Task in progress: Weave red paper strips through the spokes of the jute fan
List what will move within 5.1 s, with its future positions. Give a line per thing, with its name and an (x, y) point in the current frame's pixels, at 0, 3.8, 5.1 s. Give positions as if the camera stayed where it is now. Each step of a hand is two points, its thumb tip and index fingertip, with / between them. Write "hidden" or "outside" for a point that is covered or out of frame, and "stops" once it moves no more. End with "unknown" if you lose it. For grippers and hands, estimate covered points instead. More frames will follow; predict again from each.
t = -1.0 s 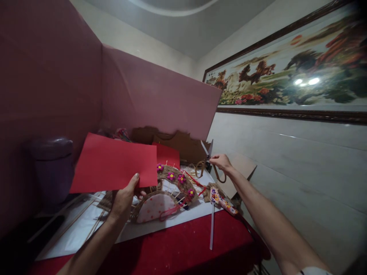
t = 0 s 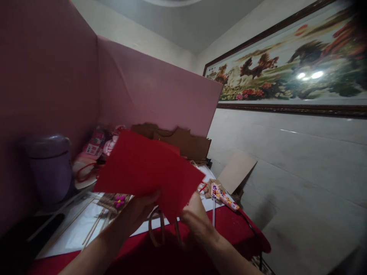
large red paper sheet: (148, 171) (108, 175) (105, 176)
left hand: (161, 190)/(162, 182) (145, 176)/(145, 179) (151, 180)/(153, 194)
right hand: (166, 203)/(169, 185) (159, 218)/(164, 217) (165, 216)/(164, 219)

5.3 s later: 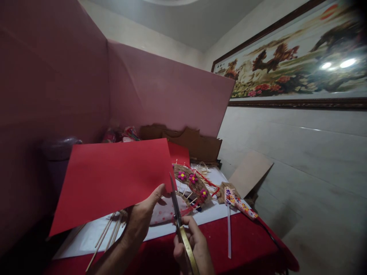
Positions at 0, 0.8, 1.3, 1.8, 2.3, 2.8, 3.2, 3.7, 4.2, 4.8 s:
large red paper sheet: (116, 180) (116, 180) (116, 180) (117, 181) (118, 180) (124, 182) (124, 183) (126, 182) (130, 182) (129, 184)
gold-handled scissors: (180, 224) (180, 224) (180, 224) (179, 225) (179, 223) (180, 214) (180, 213) (181, 213) (183, 210) (182, 209)
left hand: (162, 184)/(163, 199) (162, 185)/(164, 198) (162, 185)/(164, 199) (161, 187)/(163, 201) (162, 188)/(164, 202) (167, 189)/(166, 211) (167, 189)/(169, 212) (169, 189)/(168, 215) (172, 193)/(168, 217) (172, 193)/(169, 219)
right hand: (177, 224)/(175, 225) (171, 232)/(174, 225) (177, 223)/(174, 226) (180, 219)/(174, 229) (165, 237)/(171, 226) (176, 237)/(172, 220) (176, 221)/(173, 218) (172, 230)/(171, 217) (183, 227)/(174, 211) (177, 215)/(175, 211)

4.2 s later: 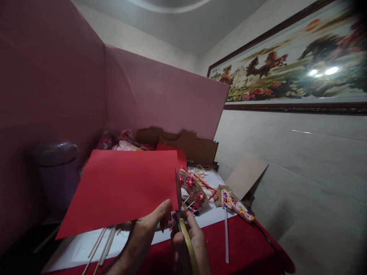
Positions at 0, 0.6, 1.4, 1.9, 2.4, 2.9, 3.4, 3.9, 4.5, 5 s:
large red paper sheet: (127, 188) (126, 190) (131, 192) (131, 191) (135, 192) (135, 192) (140, 192) (140, 191) (113, 190) (138, 125)
gold-handled scissors: (181, 215) (179, 214) (185, 208) (184, 208) (188, 201) (188, 201) (191, 197) (190, 196) (202, 174) (197, 174)
left hand: (169, 198)/(165, 223) (169, 198)/(166, 225) (173, 206)/(171, 230) (173, 207)/(171, 230) (175, 208)/(173, 235) (176, 207)/(172, 232) (178, 210)/(175, 238) (177, 210)/(175, 237) (165, 195)/(165, 218) (156, 148)/(152, 153)
right hand: (180, 233)/(172, 216) (175, 220)/(172, 216) (182, 226)/(175, 208) (187, 212)/(177, 207) (189, 214)/(179, 198) (187, 197)/(178, 199) (191, 206)/(183, 192) (186, 204)/(179, 198) (198, 174)/(195, 177) (192, 176)/(191, 176)

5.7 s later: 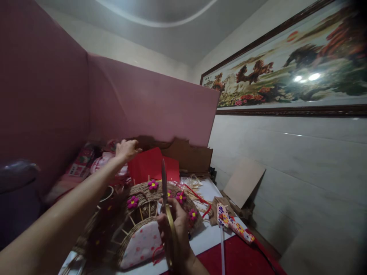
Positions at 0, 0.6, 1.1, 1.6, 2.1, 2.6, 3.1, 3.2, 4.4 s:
gold-handled scissors: (166, 203) (161, 215) (159, 219) (172, 213) (156, 226) (183, 196) (206, 184) (205, 182) (192, 201)
narrow red paper strip: hidden (150, 190) (147, 196) (136, 203) (133, 214) (138, 221) (140, 223) (140, 223) (136, 217)
left hand: (142, 151)/(141, 148) (161, 209)/(161, 214) (152, 204)/(150, 208) (140, 205)/(140, 203) (142, 222)/(139, 214) (144, 225)/(142, 219) (145, 225)/(143, 220) (145, 224)/(143, 220) (143, 222)/(140, 215)
right hand: (160, 212)/(161, 203) (175, 208)/(155, 238) (172, 205)/(156, 243) (168, 207)/(163, 205) (145, 229)/(156, 210) (177, 203)/(183, 189) (214, 189)/(209, 180) (212, 188)/(206, 180) (149, 247)/(142, 247)

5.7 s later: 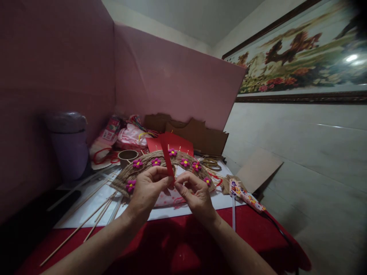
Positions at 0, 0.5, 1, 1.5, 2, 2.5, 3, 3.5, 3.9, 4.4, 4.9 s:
narrow red paper strip: (167, 160) (171, 160) (173, 160) (172, 166) (173, 160) (183, 161) (182, 159) (179, 162) (181, 158) (177, 157) (179, 161)
right hand: (176, 184)/(176, 187) (177, 183)/(178, 184) (181, 185)/(175, 185) (182, 186)/(174, 184) (183, 186)/(176, 188) (185, 187)/(180, 187) (183, 185)/(182, 187) (186, 182)/(183, 184) (182, 183)/(182, 184) (187, 179)/(182, 180) (187, 182)/(182, 181)

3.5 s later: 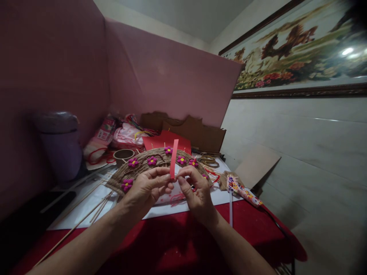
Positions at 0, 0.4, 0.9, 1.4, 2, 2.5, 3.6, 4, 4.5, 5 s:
narrow red paper strip: (174, 159) (175, 155) (171, 155) (173, 158) (167, 159) (172, 163) (168, 166) (178, 174) (169, 168) (167, 160)

